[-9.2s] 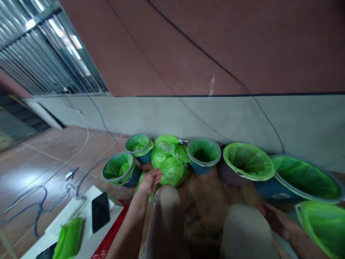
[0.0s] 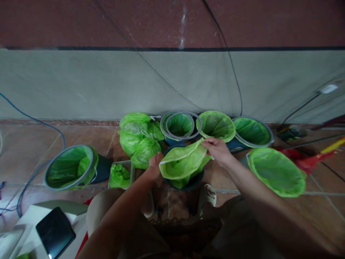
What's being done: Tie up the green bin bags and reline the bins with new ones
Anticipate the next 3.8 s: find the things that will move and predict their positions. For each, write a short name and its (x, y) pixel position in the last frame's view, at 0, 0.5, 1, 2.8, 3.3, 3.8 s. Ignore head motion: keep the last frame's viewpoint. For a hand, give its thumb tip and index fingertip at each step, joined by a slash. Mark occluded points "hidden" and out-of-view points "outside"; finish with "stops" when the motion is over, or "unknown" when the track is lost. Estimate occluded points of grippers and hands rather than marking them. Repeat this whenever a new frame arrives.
green bin bag: (183, 163) (185, 165) (185, 171) (185, 159) (188, 159) (189, 159)
right hand: (199, 143)/(201, 146) (199, 161)/(195, 157) (194, 175)/(200, 180) (207, 157)/(210, 157) (219, 169)/(219, 168) unknown

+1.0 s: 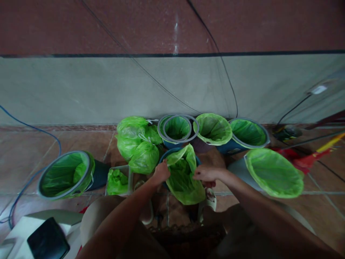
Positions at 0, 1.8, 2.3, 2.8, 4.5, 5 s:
green bin bag: (184, 175) (184, 163) (186, 163) (187, 162) (180, 163) (183, 166)
left hand: (167, 170)/(166, 161) (161, 162)/(156, 158) (156, 164)/(155, 161) (170, 158)/(165, 149) unknown
right hand: (193, 178)/(198, 183) (205, 159)/(208, 159) (218, 171)/(218, 171) unknown

